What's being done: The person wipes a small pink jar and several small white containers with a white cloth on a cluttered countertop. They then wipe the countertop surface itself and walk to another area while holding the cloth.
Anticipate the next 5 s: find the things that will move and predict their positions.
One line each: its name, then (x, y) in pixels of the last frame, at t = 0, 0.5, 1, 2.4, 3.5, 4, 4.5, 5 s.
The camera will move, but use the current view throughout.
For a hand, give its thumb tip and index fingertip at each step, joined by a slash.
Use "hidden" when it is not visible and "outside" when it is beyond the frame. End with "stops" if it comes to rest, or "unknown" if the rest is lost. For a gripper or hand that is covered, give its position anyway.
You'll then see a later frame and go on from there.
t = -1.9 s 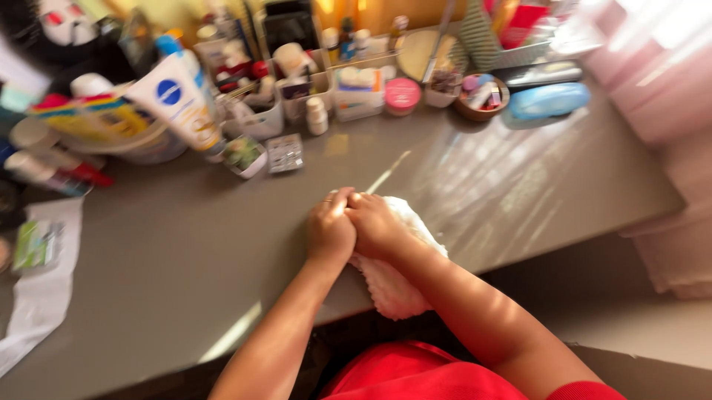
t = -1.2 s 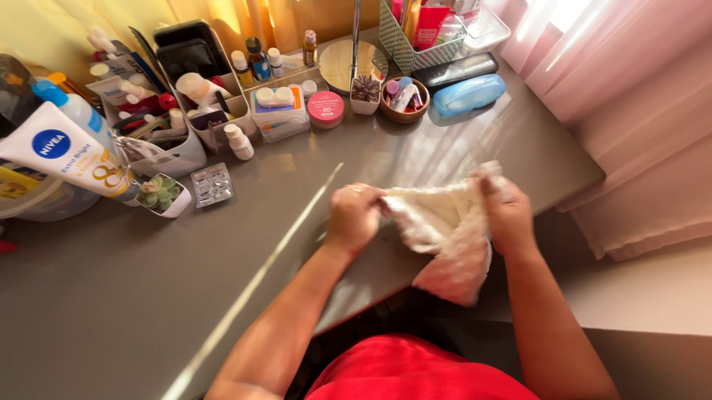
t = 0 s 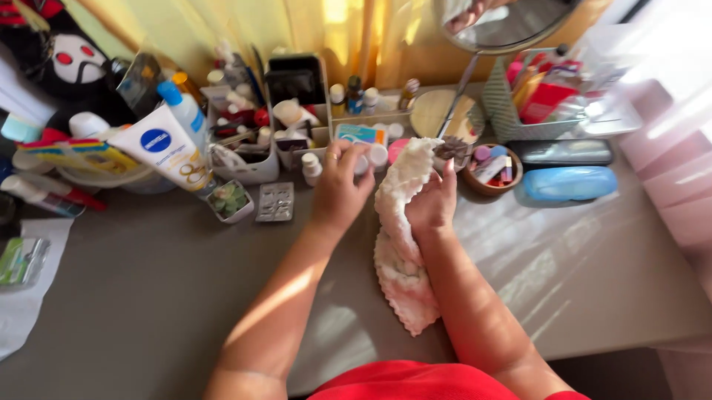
white fluffy cloth: (403, 239) (405, 257) (391, 226) (396, 249) stops
white contact lens case: (369, 159) (360, 205) (354, 184) (347, 190) (343, 181) (349, 186) (350, 186) (354, 182)
left hand: (369, 170)/(365, 149) (372, 215)/(351, 194) (367, 198)/(337, 182) (365, 195)/(348, 182) (351, 188)/(338, 176) (360, 193)/(342, 177) (358, 196)/(344, 162) (341, 187)/(340, 169)
right hand: (449, 164)/(417, 158) (382, 183)/(380, 189) (404, 155)/(378, 156) (365, 195)/(369, 184) (365, 185)/(372, 178) (367, 188)/(373, 180) stops

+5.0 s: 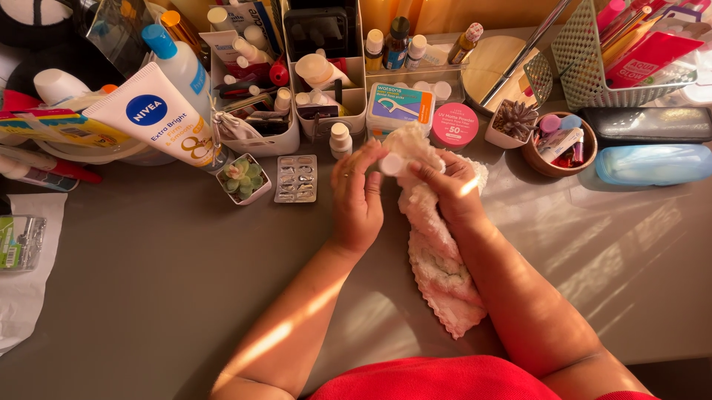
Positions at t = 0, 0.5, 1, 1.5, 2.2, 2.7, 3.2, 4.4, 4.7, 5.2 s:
white fluffy cloth: (436, 239) (439, 247) (438, 245) (437, 238) (436, 241) (438, 243) (439, 246) (438, 254) stops
white contact lens case: (394, 164) (390, 168) (401, 178) (397, 169) (393, 169) (389, 168) (392, 169) stops
left hand: (379, 171)/(379, 149) (389, 174)/(384, 168) (391, 178)/(382, 174) (389, 178)/(372, 173) (386, 176)/(371, 175) (384, 177)/(367, 174) (384, 177)/(369, 173) (399, 183)/(381, 178) (386, 176)/(385, 178) (394, 181)/(388, 156)
right hand: (411, 166)/(415, 155) (405, 171)/(407, 163) (423, 154)/(419, 174) (438, 144)/(409, 162) (427, 152)/(423, 145) (404, 174)/(412, 145) (391, 201)/(409, 144) (399, 193)/(408, 168) (396, 190)/(402, 161) (394, 189)/(400, 160)

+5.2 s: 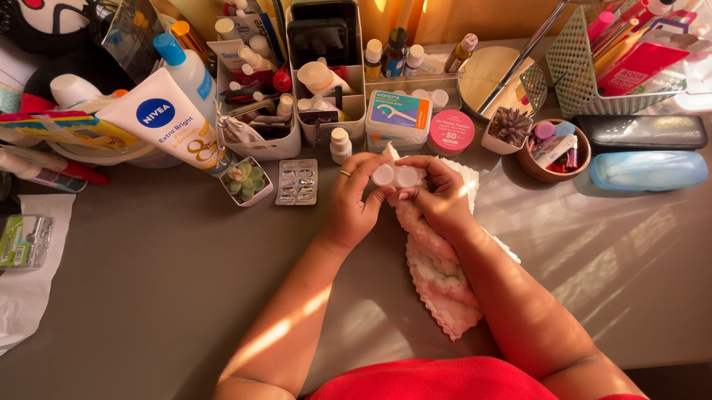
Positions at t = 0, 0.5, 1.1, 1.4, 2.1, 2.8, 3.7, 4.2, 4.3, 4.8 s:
white fluffy cloth: (437, 253) (437, 249) (445, 254) (440, 254) (445, 255) (436, 236) (437, 239) (433, 230) stops
white contact lens case: (395, 176) (392, 170) (384, 167) (383, 164) (390, 180) (389, 171) (394, 126) (397, 101) stops
left hand: (394, 183)/(388, 159) (394, 178)/(379, 163) (399, 188)/(373, 173) (378, 171)/(370, 146) (388, 178)/(388, 157) (398, 178)/(373, 163) (413, 140)/(415, 91) (450, 93)/(449, 101) (445, 95)/(442, 100) (448, 90)/(447, 96)
right hand: (395, 192)/(400, 163) (404, 179)/(426, 145) (401, 177)/(395, 173) (437, 164)/(427, 158) (412, 185)/(400, 181) (460, 163)/(455, 153) (460, 163)/(454, 152) (476, 164)/(476, 151) stops

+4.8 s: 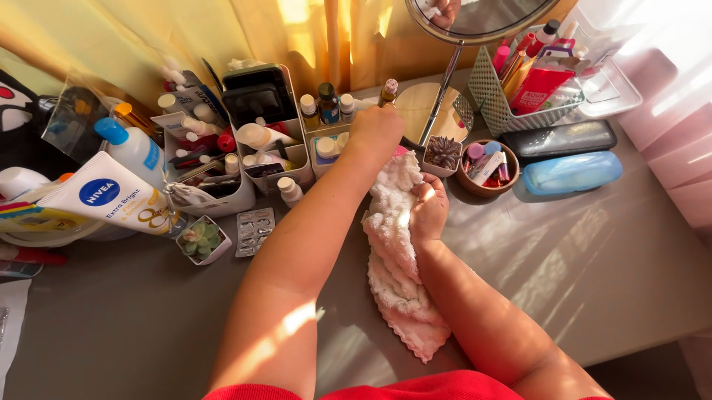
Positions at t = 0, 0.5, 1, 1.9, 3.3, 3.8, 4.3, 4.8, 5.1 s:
white fluffy cloth: (398, 258) (398, 259) (395, 261) (395, 275) (397, 296) (396, 294) (398, 291) (388, 290) (389, 295)
white contact lens case: hidden (409, 128) (340, 216) (364, 230) (342, 229) (316, 222) (330, 214) (330, 223) (331, 221)
left hand: (387, 127)/(387, 132) (417, 127)/(413, 114) (325, 193)/(344, 186) (351, 202)/(371, 202) (322, 199)/(346, 201) (281, 200)/(313, 198) (320, 216)/(335, 211) (298, 197)/(334, 197) (300, 200)/(327, 196)
right hand: (420, 190)/(420, 177) (421, 190)/(419, 177) (396, 188)/(394, 181) (380, 174)/(372, 185) (381, 210)/(379, 212) (337, 242)/(338, 242) (342, 238)/(336, 230) (359, 212)/(351, 214) (343, 226)/(338, 228)

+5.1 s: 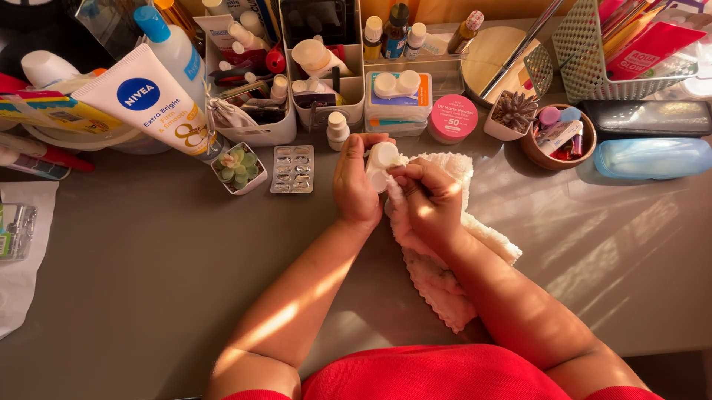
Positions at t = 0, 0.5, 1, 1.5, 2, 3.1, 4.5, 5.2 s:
white fluffy cloth: (436, 253) (439, 254) (439, 250) (437, 232) (438, 244) (438, 236) (432, 245) (435, 244)
white contact lens case: (397, 83) (397, 83) (397, 83) (397, 83) (397, 83) (397, 83) (407, 65) hidden
white contact lens case: (380, 167) (377, 167) (383, 172) (388, 177) (381, 176) hidden (445, 82) (445, 82)
dental floss pick box: (398, 102) (398, 102) (398, 102) (398, 102) (398, 102) (398, 102) (418, 114) (435, 117)
left hand: (351, 139)/(380, 139) (353, 138)/(379, 141) (356, 139)/(371, 138) (382, 140)/(398, 149) (363, 130)/(382, 160) (452, 70)/(452, 74) (392, 84)/(404, 52) (425, 77)/(413, 87)
right hand: (397, 174)/(391, 176) (389, 179)/(387, 180) (379, 186)/(390, 162) (432, 147)/(437, 144) (391, 171)/(410, 168) (454, 126)/(451, 136) (403, 153)/(440, 121) (406, 151)/(436, 125)

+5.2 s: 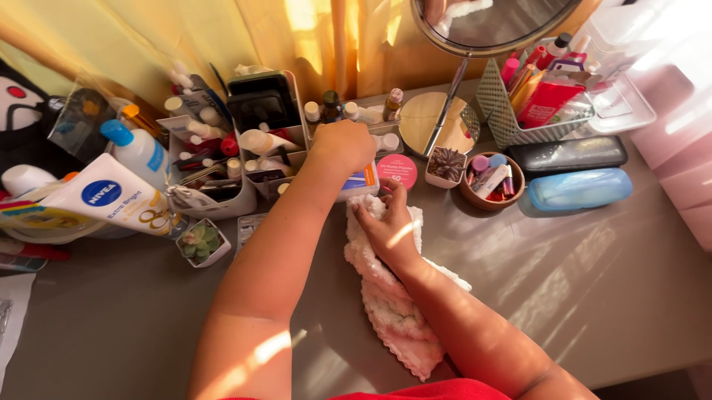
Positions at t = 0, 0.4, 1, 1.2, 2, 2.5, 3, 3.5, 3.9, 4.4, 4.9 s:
white fluffy cloth: (393, 291) (393, 289) (392, 288) (392, 288) (393, 288) (394, 291) (394, 291) (394, 292) (395, 291) (389, 280) (382, 302)
small clear round container: hidden hidden hidden hidden hidden hidden hidden hidden hidden (326, 176) (338, 231)
left hand: (367, 139)/(361, 148) (375, 149)/(366, 151) (377, 142)/(357, 149) (377, 138)/(360, 147) (359, 130)/(360, 131) (357, 133)/(364, 134) (368, 129)/(366, 132) (357, 125)/(361, 133) (356, 120)/(371, 126) (336, 179)/(326, 161) (347, 230)/(343, 214)
right hand: (354, 206)/(380, 180) (358, 204)/(382, 180) (358, 203)/(380, 179) (358, 204)/(378, 179) (360, 201)/(378, 179) (362, 202)/(378, 180) (362, 202)/(378, 181) (362, 202)/(379, 181) (364, 202)/(381, 181) (404, 189)/(407, 188) (356, 208)/(349, 200)

